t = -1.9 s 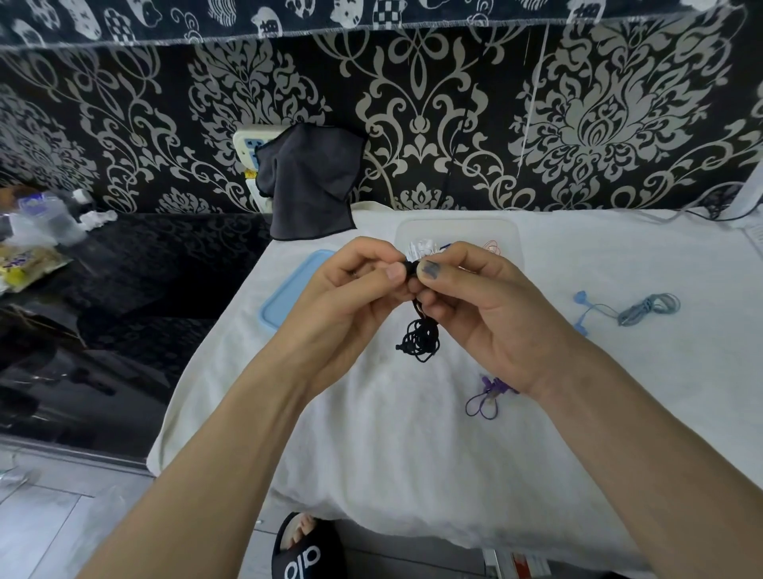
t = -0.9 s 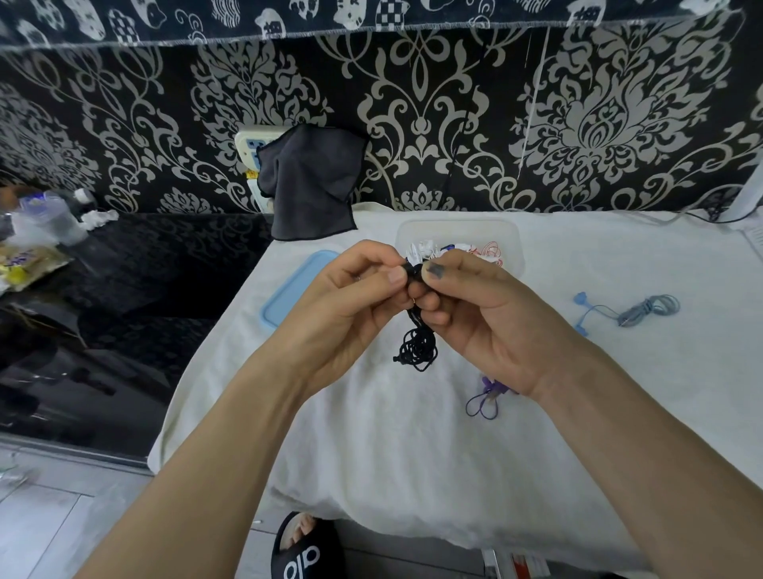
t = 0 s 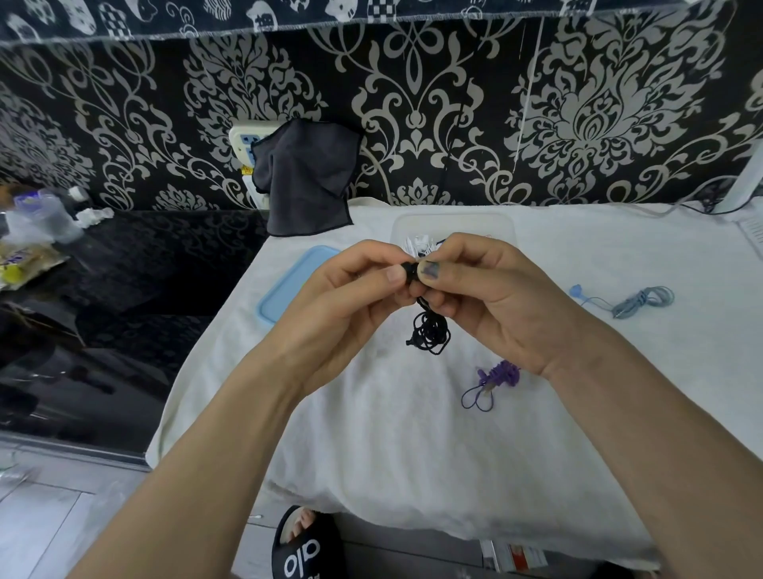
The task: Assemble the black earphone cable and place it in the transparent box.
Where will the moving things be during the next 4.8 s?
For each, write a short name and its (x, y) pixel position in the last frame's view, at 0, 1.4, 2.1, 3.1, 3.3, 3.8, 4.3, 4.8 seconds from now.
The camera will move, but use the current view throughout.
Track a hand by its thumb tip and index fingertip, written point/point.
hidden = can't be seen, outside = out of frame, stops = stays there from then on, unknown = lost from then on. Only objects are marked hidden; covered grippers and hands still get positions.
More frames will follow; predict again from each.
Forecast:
black earphone cable: (428, 327) (402, 346) (378, 361) (396, 363) (396, 364) (403, 357) (430, 339) (442, 336)
left hand: (399, 275)/(411, 271) (409, 263)/(398, 269) (411, 261)/(416, 256) (415, 273)/(416, 272) (416, 276)/(417, 270) (420, 275)/(425, 261) (413, 292)/(414, 276) (412, 304)/(417, 287)
right hand: (424, 275)/(427, 277) (422, 263)/(417, 269) (412, 263)/(397, 256) (435, 261)/(418, 260) (430, 258)/(403, 254) (425, 269)/(409, 262) (430, 278)/(420, 271) (435, 288)/(433, 279)

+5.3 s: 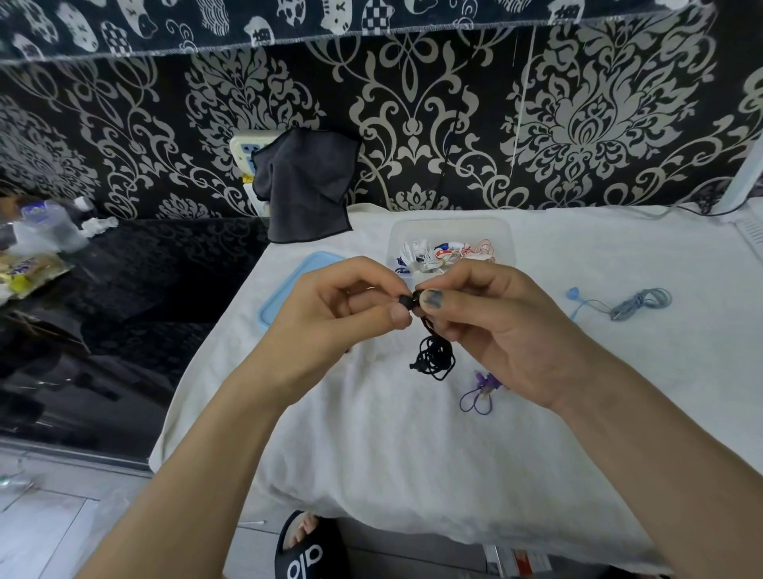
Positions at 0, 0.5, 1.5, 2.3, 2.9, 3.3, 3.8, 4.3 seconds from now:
black earphone cable: (434, 351) (430, 355) (404, 358) (408, 355) (395, 371) (389, 375) (400, 370) (402, 368)
left hand: (408, 318)/(406, 301) (415, 313)/(403, 301) (408, 291)/(405, 286) (411, 292)/(404, 284) (414, 294)/(405, 283) (412, 294)/(401, 286) (412, 292)/(408, 277) (409, 289)/(413, 272)
right hand: (427, 304)/(423, 301) (430, 299)/(431, 301) (423, 275)/(423, 275) (422, 276)/(423, 282) (417, 277)/(411, 275) (415, 279)/(397, 273) (422, 279)/(402, 272) (415, 283)/(396, 264)

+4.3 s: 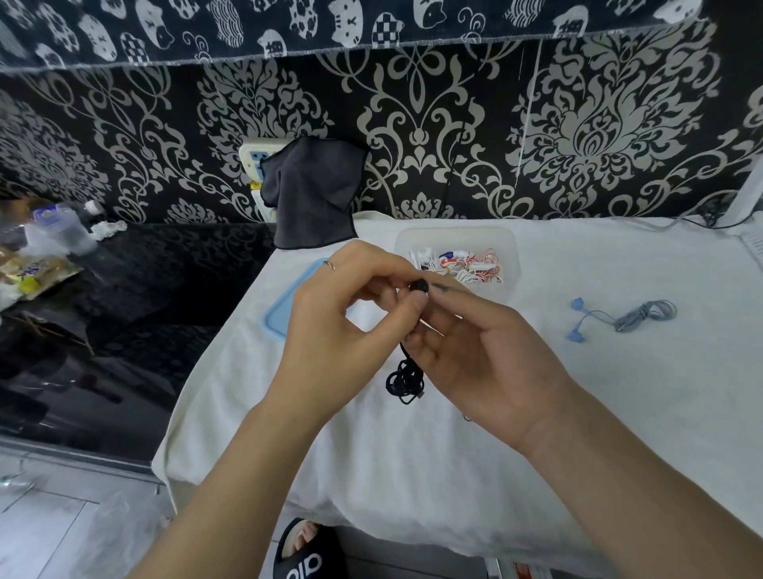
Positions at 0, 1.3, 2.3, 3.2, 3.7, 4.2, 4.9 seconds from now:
black earphone cable: (407, 376) (432, 341) (407, 354) (402, 345) (395, 346) (406, 333) (419, 333)
left hand: (415, 297)/(419, 281) (416, 318)/(423, 315) (383, 306)/(390, 321) (347, 355)/(350, 356) (358, 327)/(356, 331) (375, 306)/(386, 311) (384, 311)/(396, 298)
right hand: (421, 292)/(402, 272) (440, 267)/(428, 275) (413, 320)/(392, 304) (404, 316)/(383, 316) (398, 318)/(388, 311) (408, 297)/(400, 291) (415, 296)/(412, 290)

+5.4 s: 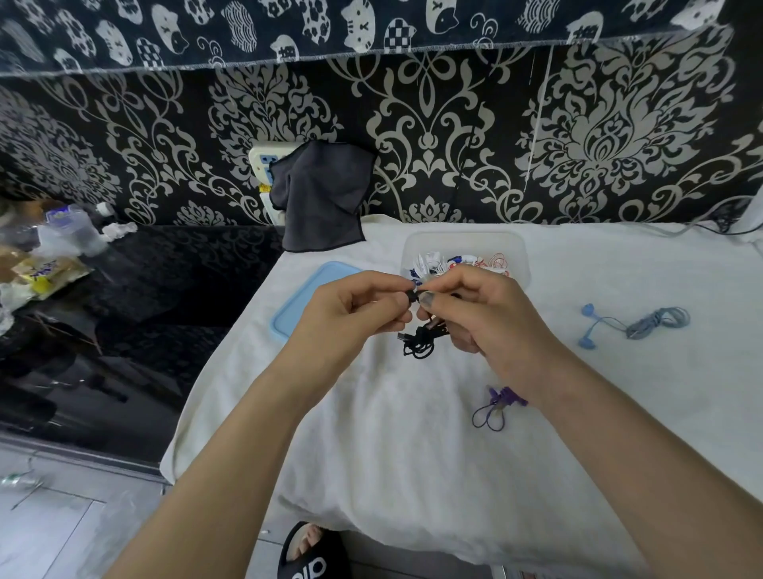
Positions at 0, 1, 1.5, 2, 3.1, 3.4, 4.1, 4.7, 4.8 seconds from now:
black earphone cable: (422, 338) (411, 335) (410, 333) (405, 343) (416, 328) (420, 319) (450, 275) (476, 268) (476, 268)
left hand: (398, 301)/(411, 292) (406, 296)/(406, 289) (410, 293)/(408, 296) (411, 293)/(409, 290) (419, 279)/(420, 279) (422, 272)/(423, 280) (421, 272)/(443, 248) (442, 314)/(446, 307) (448, 341)/(450, 335)
right hand: (427, 299)/(423, 297) (420, 301)/(420, 298) (429, 296)/(418, 295) (422, 296)/(408, 295) (435, 291)/(420, 281) (437, 284)/(426, 279) (454, 265)/(456, 270) (514, 319)/(519, 318) (501, 365)/(522, 372)

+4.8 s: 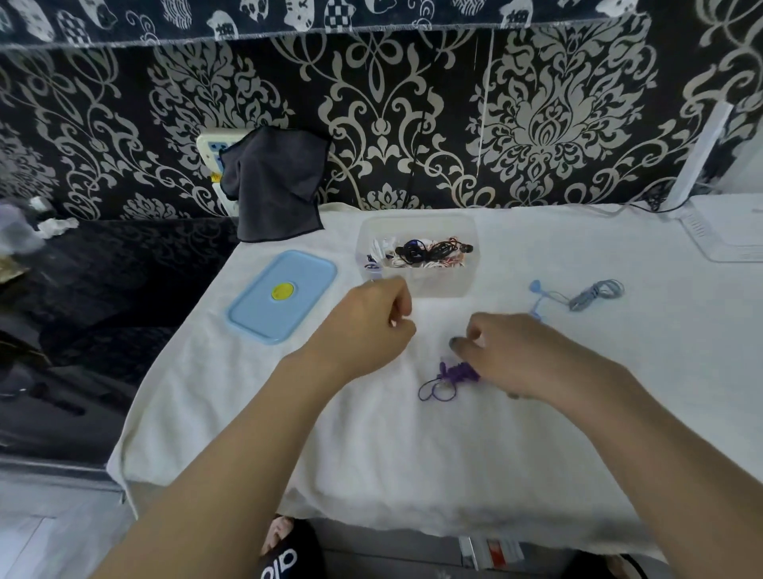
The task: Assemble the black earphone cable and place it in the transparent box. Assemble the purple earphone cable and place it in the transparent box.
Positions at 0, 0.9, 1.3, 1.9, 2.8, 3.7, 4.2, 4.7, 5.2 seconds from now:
purple earphone cable: (453, 376) (396, 322) (393, 320) (397, 321) (397, 325) (398, 321) (403, 317) (408, 314) (413, 312)
left hand: (402, 320)/(404, 314) (377, 311)/(385, 332) (371, 309)/(380, 314) (327, 330)/(333, 326) (364, 309)/(356, 308) (372, 308)/(365, 300) (378, 306)/(371, 297) stops
right hand: (454, 341)/(475, 347) (409, 313)/(391, 298) (396, 302)/(381, 291) (390, 298)/(379, 296) (382, 295)/(374, 293) (381, 294)/(377, 291) (389, 291)/(383, 289) (385, 289)/(383, 286) (384, 289)/(395, 288)

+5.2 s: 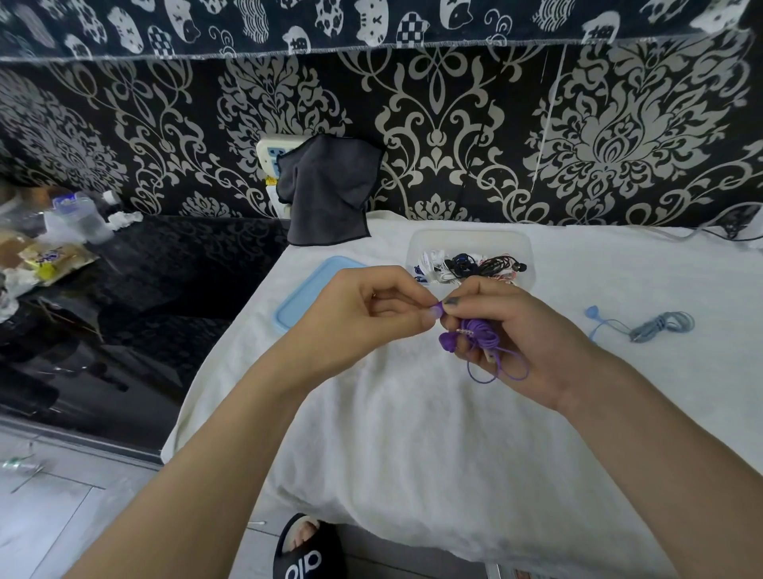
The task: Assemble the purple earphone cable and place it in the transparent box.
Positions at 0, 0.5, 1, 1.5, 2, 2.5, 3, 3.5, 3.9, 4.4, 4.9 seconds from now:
purple earphone cable: (476, 338) (465, 336) (472, 331) (480, 325) (481, 324) (478, 324) (438, 334) (420, 341) (418, 352) (421, 356) (432, 349)
left hand: (431, 320)/(430, 311) (429, 312)/(425, 310) (431, 304)/(424, 304) (425, 289)/(429, 296) (429, 286)/(428, 293) (403, 266)/(422, 296) (407, 319)/(407, 314) (379, 314)/(391, 305) (352, 369)/(357, 358) (356, 355)/(358, 358) (405, 328)/(401, 324)
right hand: (441, 308)/(454, 309) (436, 304)/(445, 307) (436, 301)/(440, 304) (441, 296)/(437, 297) (441, 295)/(438, 293) (443, 291)/(434, 293) (431, 301)/(425, 282) (411, 315)/(419, 298) (410, 328)/(403, 301) (409, 333)/(399, 322) (419, 323)/(412, 312)

